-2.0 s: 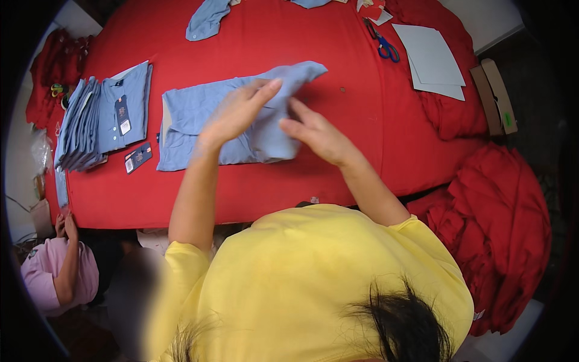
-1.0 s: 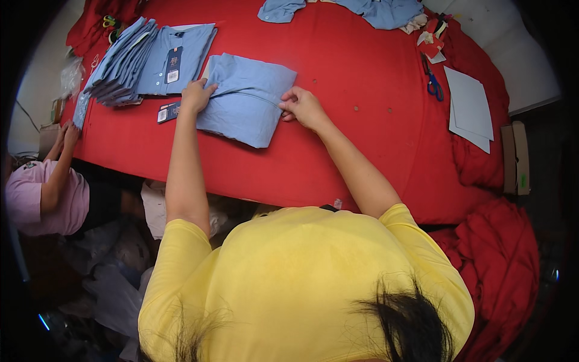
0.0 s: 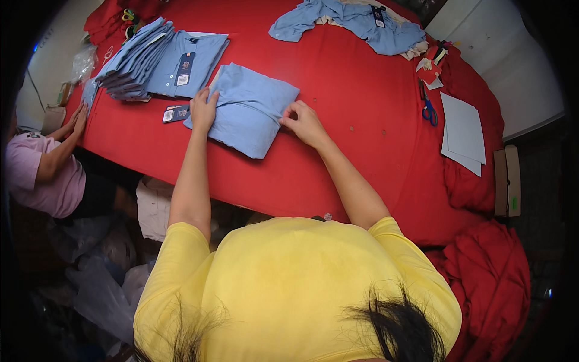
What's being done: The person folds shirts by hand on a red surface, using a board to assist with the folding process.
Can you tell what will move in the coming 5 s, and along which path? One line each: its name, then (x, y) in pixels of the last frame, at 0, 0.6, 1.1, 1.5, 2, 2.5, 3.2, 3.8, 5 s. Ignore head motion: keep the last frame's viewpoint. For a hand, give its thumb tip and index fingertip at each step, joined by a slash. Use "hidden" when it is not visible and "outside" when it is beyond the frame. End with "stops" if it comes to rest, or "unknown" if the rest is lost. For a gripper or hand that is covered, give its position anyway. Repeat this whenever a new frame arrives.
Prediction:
light blue shirt with tag: (251, 110) (255, 113) (281, 111) (304, 109) (302, 114) (303, 112) (303, 116) (302, 118) (293, 135)
left hand: (217, 93)/(208, 89) (221, 94)/(214, 94) (254, 127)/(249, 135) (269, 120)/(259, 114) (258, 123)/(253, 120) (268, 141)/(265, 133) (270, 140)/(259, 146) (266, 151)/(254, 138) (268, 86)/(270, 85)
right hand: (283, 117)/(288, 114) (270, 147)/(278, 139) (316, 100)/(310, 88) (287, 123)/(291, 105) (291, 81)/(307, 67) (341, 121)/(352, 112) (334, 145)/(341, 154) (333, 157)/(347, 158) (332, 97)/(332, 96)

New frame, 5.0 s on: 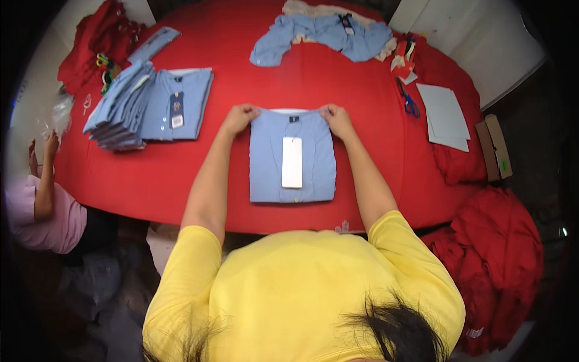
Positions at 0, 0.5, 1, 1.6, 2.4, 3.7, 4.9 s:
light blue shirt with tag: (291, 156) (291, 155) (289, 158) (289, 157) (280, 150) (178, 96) (174, 99)
light blue long-sleeved shirt: (318, 34) (318, 34) (318, 34) (318, 34) (318, 34) (316, 44) (308, 90)
left hand: (259, 113)/(260, 112) (260, 108)/(260, 105) (261, 112)/(259, 108) (262, 109)/(259, 107) (241, 104)/(242, 97) (206, 80)/(196, 74) (399, 198)/(397, 193)
right hand: (321, 113)/(320, 111) (322, 109)/(320, 107) (265, 159)/(268, 134) (304, 140)/(297, 130) (308, 107)/(308, 105) (299, 97)/(296, 91) (406, 187)/(408, 188)

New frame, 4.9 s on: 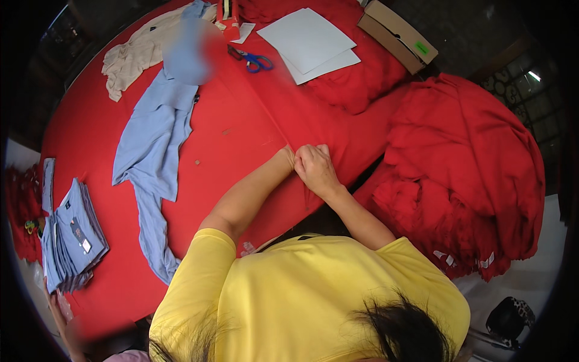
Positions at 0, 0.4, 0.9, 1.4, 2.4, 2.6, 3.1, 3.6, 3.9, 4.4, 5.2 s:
light blue long-sleeved shirt: (156, 131) (156, 131) (156, 131) (156, 131) (156, 131) (156, 131) (156, 131) (163, 131) (159, 135) (145, 125) (98, 158)
stack of cardboard sheets: (308, 44) (308, 44) (308, 44) (308, 44) (314, 96) (319, 106) (271, 125) (275, 121) (275, 130) stops
left hand: (308, 166)/(306, 160) (317, 165)/(319, 155) (321, 166)/(325, 151) (302, 159)/(301, 133) (277, 109)/(262, 91) (274, 121)/(260, 107) (252, 157)/(233, 144) (167, 183)/(151, 174) (163, 189)/(160, 188) (168, 180)/(143, 166) unknown
right hand: (298, 159)/(300, 159) (298, 161)/(304, 160) (294, 160)/(297, 158) (339, 43)/(347, 37) (333, 104)/(334, 90) (324, 111)/(323, 100) (307, 129)/(313, 110) (261, 150)/(253, 132) (253, 156)/(238, 132) unknown

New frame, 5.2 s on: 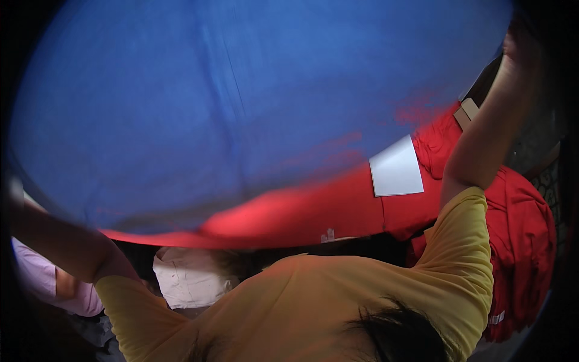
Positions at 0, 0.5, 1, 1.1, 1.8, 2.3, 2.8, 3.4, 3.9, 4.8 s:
light blue shirt with tag: (168, 139) (168, 139) (168, 139) (168, 139) (168, 139) (168, 139) (169, 139) (180, 104) (172, 100) (172, 100)
light blue long-sleeved shirt: (253, 100) (275, 156) (265, 167) (269, 162) (280, 176) stops
cardboard folding board: hidden hidden hidden hidden hidden hidden hidden hidden (398, 162) (200, 169)
small stack of folded blue shirts: (168, 151) (168, 151) (168, 151) (168, 151) (168, 151) (168, 151) (169, 149) (180, 113) (175, 106) (175, 106)
right hand: (481, 2)/outside (360, 85)/(363, 86) (353, 186)/(356, 180) (339, 173)/(343, 163) (367, 212)/(374, 208) (376, 172)/(385, 161) (378, 172)/(387, 162) (386, 178)/(394, 167) (412, 161)/(411, 154) (220, 141)/(216, 140)

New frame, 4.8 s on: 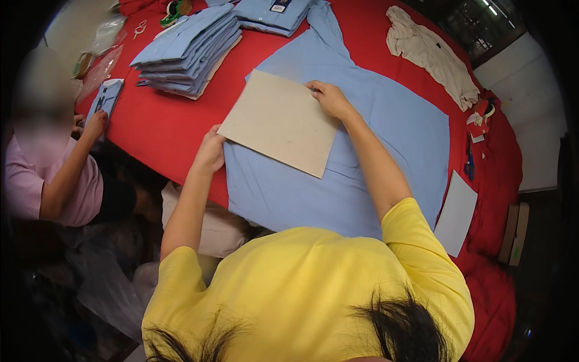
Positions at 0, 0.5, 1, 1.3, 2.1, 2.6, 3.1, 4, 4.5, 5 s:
light blue long-sleeved shirt: (348, 158) (348, 158) (347, 153) (339, 160) (336, 176) (339, 176) (338, 176) (336, 175) (337, 171) (343, 174)
cardboard folding board: (282, 121) (278, 123) (314, 162) stops
left hand: (231, 129)/(229, 123) (213, 139)/(209, 127) (281, 137)/(270, 110) (279, 141)/(265, 114) (255, 136)/(273, 119) (257, 135)/(278, 121) (259, 129)/(276, 115) (263, 128)/(278, 114) (263, 129)/(275, 115) (265, 135)/(266, 111)
right hand: (315, 93)/(308, 88) (309, 91)/(300, 88) (337, 64)/(340, 56) (313, 73)/(307, 65) (361, 139)/(344, 125) (444, 203)/(448, 197) (428, 155)/(445, 156) (364, 149)/(366, 148) (345, 271)/(352, 259) (388, 161)/(390, 145)

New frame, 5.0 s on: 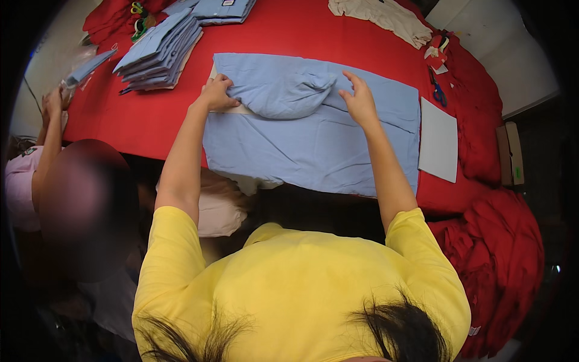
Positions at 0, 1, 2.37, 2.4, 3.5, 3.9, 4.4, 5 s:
light blue long-sleeved shirt: (312, 125) (306, 94) (306, 97) (304, 100) (312, 94) (313, 94) (319, 94) (318, 95)
left hand: (233, 104)/(230, 86) (230, 90)/(225, 82) (304, 94)/(303, 83) (303, 96)/(301, 85) (279, 126)/(276, 122) (197, 239)/(183, 222) (244, 112)/(244, 99) (338, 107)/(338, 83)
right hand: (341, 92)/(339, 78) (355, 152)/(361, 142) (268, 24)/(264, 18) (262, 27)/(260, 20) (362, 110)/(360, 104) (358, 99)/(368, 87) (363, 96)/(363, 82) (404, 131)/(418, 133)

